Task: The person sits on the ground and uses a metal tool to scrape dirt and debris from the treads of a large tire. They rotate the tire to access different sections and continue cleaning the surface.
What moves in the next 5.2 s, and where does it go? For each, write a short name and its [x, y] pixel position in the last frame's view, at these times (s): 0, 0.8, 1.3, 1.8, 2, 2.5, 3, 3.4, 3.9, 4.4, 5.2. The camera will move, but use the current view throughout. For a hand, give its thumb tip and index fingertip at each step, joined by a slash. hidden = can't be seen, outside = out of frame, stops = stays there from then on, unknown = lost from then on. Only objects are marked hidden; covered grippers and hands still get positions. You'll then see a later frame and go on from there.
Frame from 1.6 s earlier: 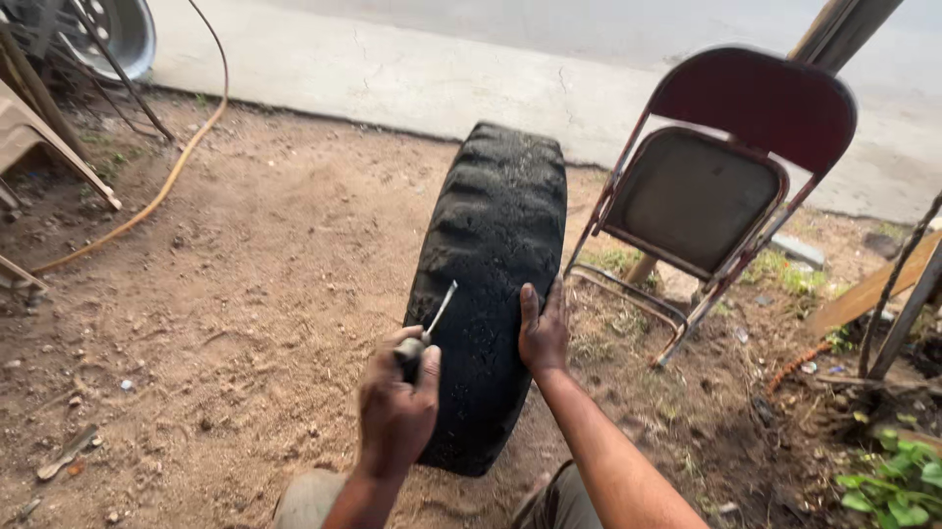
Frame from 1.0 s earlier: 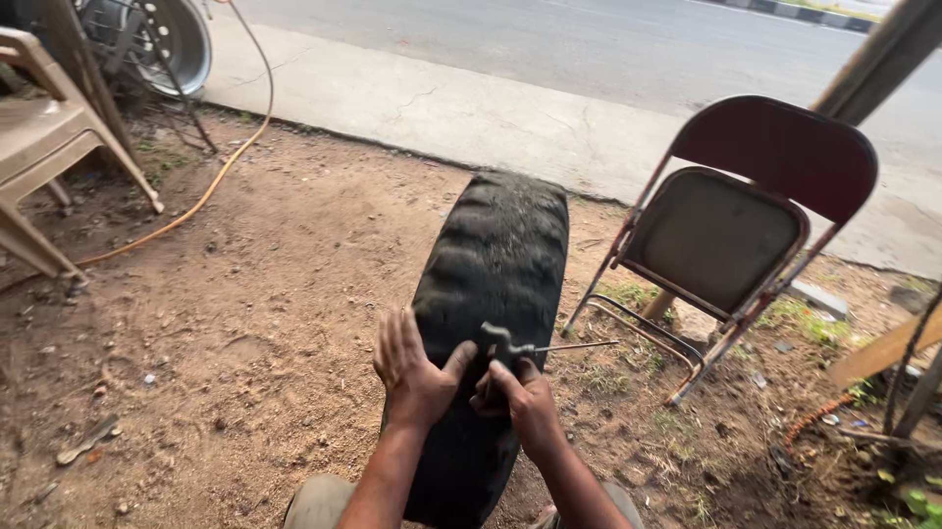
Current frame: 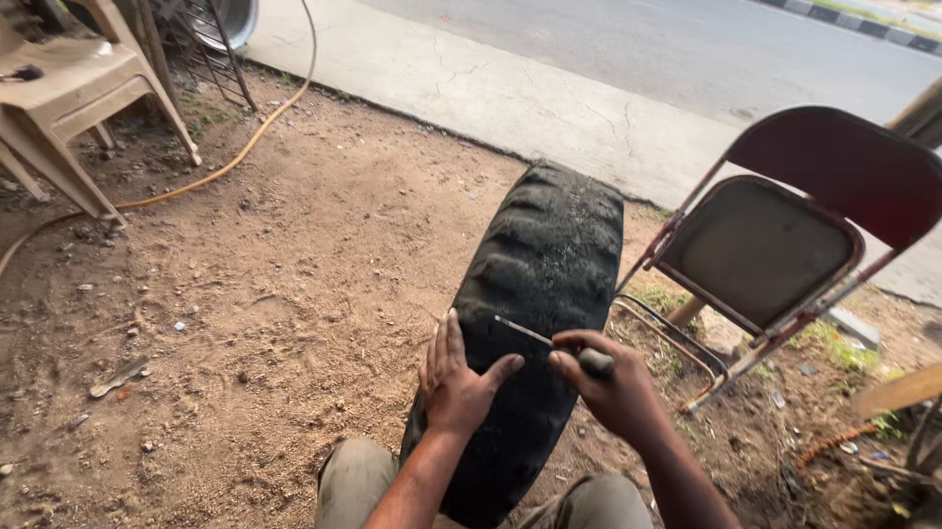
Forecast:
large worn black tire: [523, 323] [516, 301] [509, 301] [518, 311] [517, 312] [511, 316] [513, 310] [519, 310] [516, 315] stops
black-handled screwdriver: [562, 347] [523, 303] [514, 269] [563, 324] [562, 334] [554, 333] [525, 269] [556, 303] [543, 340] [532, 358] [525, 294]
left hand: [520, 362]/[446, 314] [518, 352]/[445, 306] [511, 351]/[437, 304] [517, 356]/[442, 303] [512, 349]/[445, 301] [462, 312]/[452, 285] [461, 314]/[454, 287] [461, 313]/[454, 287] [461, 310]/[453, 285] [471, 316]/[450, 285] [470, 320]/[445, 292]
right hand: [554, 362]/[556, 345] [526, 302]/[532, 309] [515, 284]/[519, 275] [550, 331]/[549, 329] [550, 340]/[547, 334] [540, 342]/[538, 331] [524, 280]/[522, 278] [548, 308]/[545, 307] [537, 352]/[535, 336] [524, 365]/[526, 348] [527, 307]/[522, 299]

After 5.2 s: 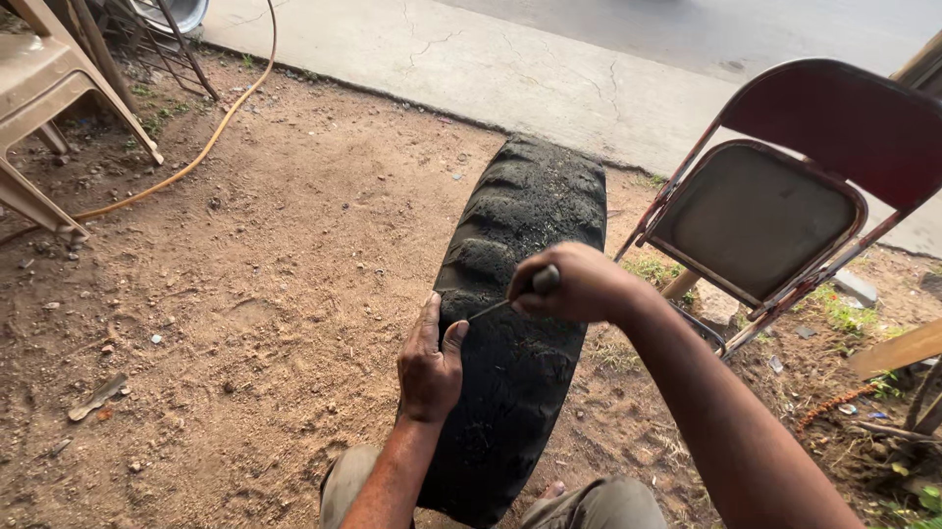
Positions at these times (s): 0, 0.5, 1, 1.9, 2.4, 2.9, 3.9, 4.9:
large worn black tire: [512, 320] [508, 318] [509, 310] [501, 313] [505, 315] [506, 318] [521, 289] [511, 277]
black-handled screwdriver: [518, 294] [528, 349] [519, 344] [487, 361] [546, 368] [546, 425] [589, 290] [558, 393]
left hand: [462, 323]/[433, 294] [457, 316]/[430, 289] [441, 297]/[435, 274] [412, 291]/[414, 273] [415, 291]/[409, 282] [422, 292]/[419, 292] [469, 335]/[430, 307] [401, 343]/[414, 350]
right hand: [521, 308]/[515, 299] [521, 354]/[519, 340] [514, 354]/[515, 338] [485, 381]/[490, 356] [535, 382]/[541, 354] [544, 438]/[548, 409] [583, 303]/[588, 286] [558, 380]/[562, 367]

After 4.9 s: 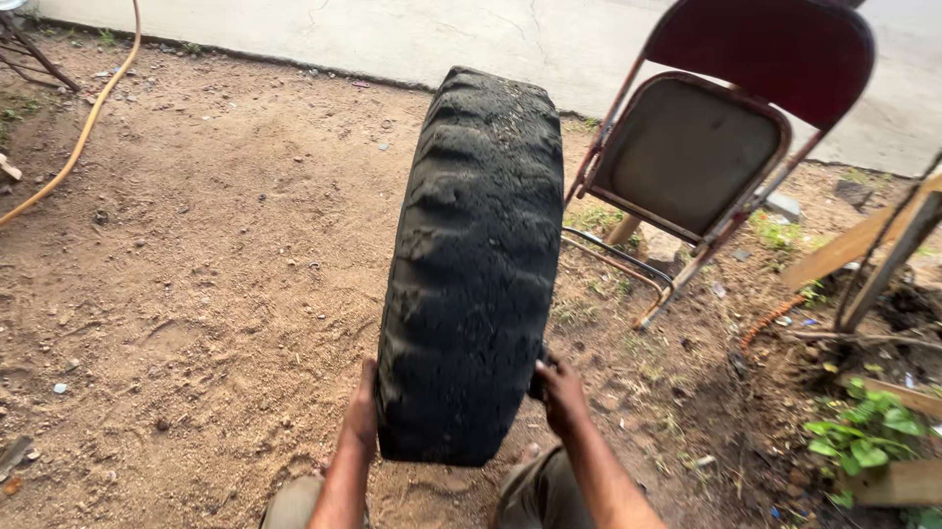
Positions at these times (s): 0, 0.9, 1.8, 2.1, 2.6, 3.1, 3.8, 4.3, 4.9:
large worn black tire: [471, 267] [472, 277] [489, 326] [480, 339] [494, 330] [494, 327] [487, 320] stops
black-handled screwdriver: [540, 376] [534, 458] [599, 365] [655, 390] [586, 385] [586, 394] [587, 321] [578, 334] [569, 343]
left hand: [365, 360]/[385, 362] [380, 386]/[404, 392] [434, 291]/[413, 284] [427, 267]/[409, 266] [438, 373]/[410, 337] [440, 389]/[409, 348] [436, 390]/[405, 349] [432, 386]/[401, 348] [426, 380]/[395, 345]
right hand: [538, 363]/[541, 348] [502, 348]/[493, 343] [599, 355]/[598, 351] [635, 392]/[639, 359] [582, 403]/[581, 379] [582, 410]/[577, 388] [581, 323]/[584, 326] [575, 335]/[579, 340] [566, 339]/[571, 356]

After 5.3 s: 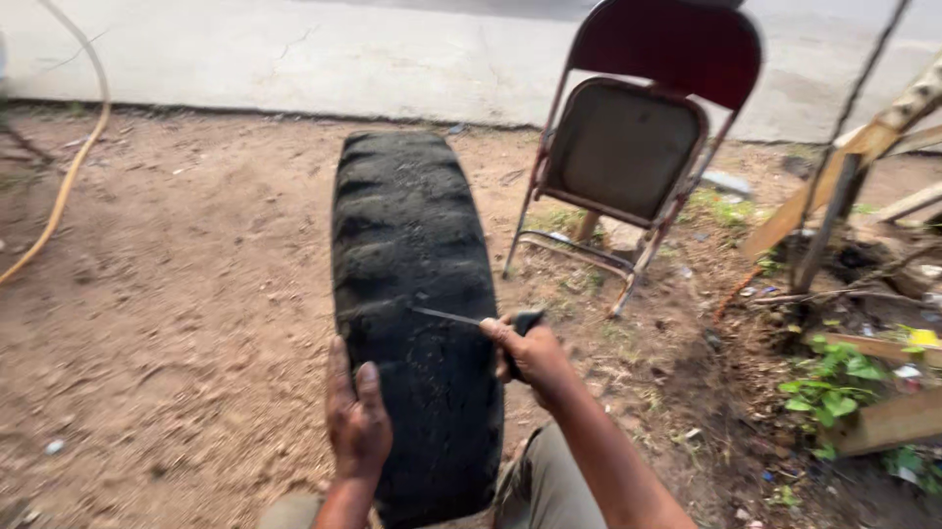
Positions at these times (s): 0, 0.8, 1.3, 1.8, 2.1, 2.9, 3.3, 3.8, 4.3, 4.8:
black-handled screwdriver: [493, 323] [499, 312] [499, 313] [497, 324] [513, 334] [500, 306] [500, 310] [554, 339] [539, 358] [512, 352]
left hand: [367, 367]/[337, 342] [417, 311]/[344, 283] [428, 291]/[349, 268] [412, 291]/[346, 265] [416, 293]/[349, 267] [400, 300]/[350, 272] [397, 305]/[350, 278] [396, 304]/[351, 278] [397, 300]/[351, 275] [390, 294]/[351, 270]
right hand: [490, 324]/[500, 340] [494, 309]/[505, 323] [495, 307]/[508, 317] [489, 326]/[504, 335] [499, 335]/[514, 342] [497, 304]/[512, 320] [499, 308]/[513, 317] [552, 350]/[548, 328] [535, 370]/[530, 351] [509, 365]/[507, 353]

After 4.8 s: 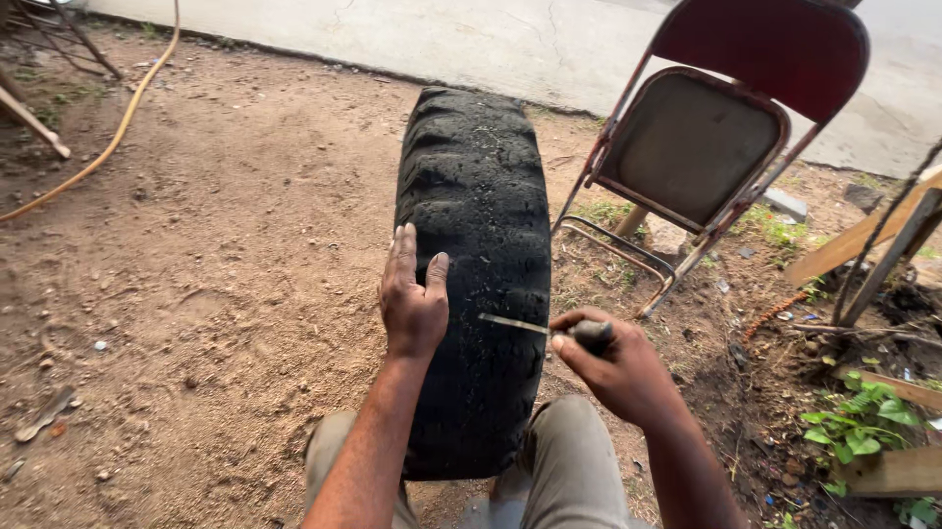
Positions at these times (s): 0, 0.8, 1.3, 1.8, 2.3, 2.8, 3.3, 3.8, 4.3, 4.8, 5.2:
black-handled screwdriver: [559, 332] [549, 355] [536, 346] [545, 344] [528, 336] [520, 297] [524, 346] [532, 334] [531, 332] [555, 338] [555, 366]
left hand: [444, 255]/[408, 226] [414, 302]/[402, 263] [409, 310]/[395, 267] [411, 320]/[395, 276] [410, 320]/[393, 278] [403, 318]/[393, 277] [401, 312]/[389, 279] [456, 323]/[387, 278] [445, 328]/[391, 277] [427, 333]/[406, 292] [416, 328]/[399, 289]
right hand: [555, 344]/[553, 332] [544, 360]/[542, 355] [538, 346]/[540, 350] [541, 347]/[540, 344] [521, 344]/[531, 339] [513, 301]/[526, 297] [518, 345]/[525, 355] [529, 316]/[542, 340] [532, 311]/[549, 345] [552, 326]/[566, 346] [556, 358]/[558, 371]

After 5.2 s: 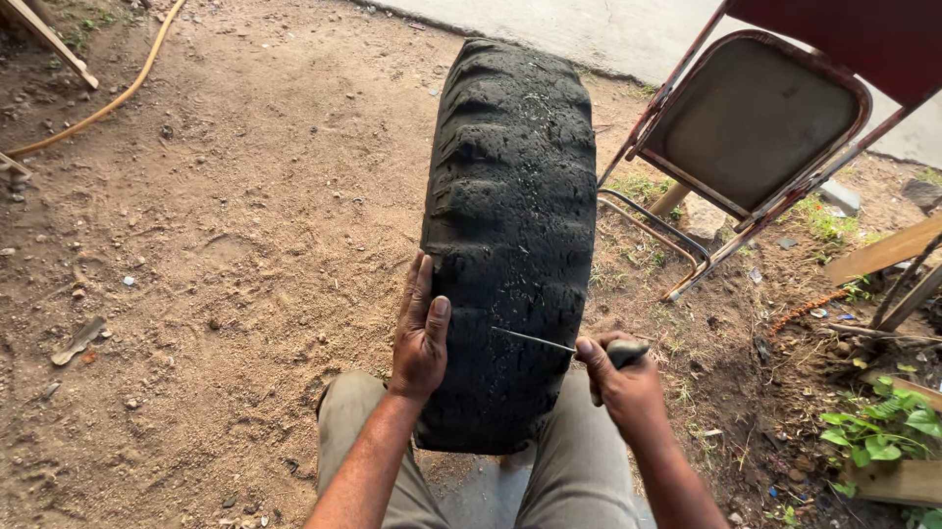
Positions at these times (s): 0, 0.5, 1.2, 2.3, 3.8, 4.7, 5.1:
black-handled screwdriver: [583, 351] [520, 385] [549, 370] [556, 275] [558, 327] [552, 324] [553, 319]
left hand: [441, 301]/[426, 258] [423, 293]/[410, 250] [405, 287]/[398, 259] [403, 286]/[397, 260] [411, 279]/[409, 268] [408, 275]/[403, 259] [424, 280]/[410, 260]
right hand: [585, 344]/[585, 357] [523, 402]/[527, 374] [541, 375]/[536, 362] [543, 277]/[578, 252] [575, 315]/[591, 321] [571, 319]/[577, 327] [573, 311]/[573, 320]

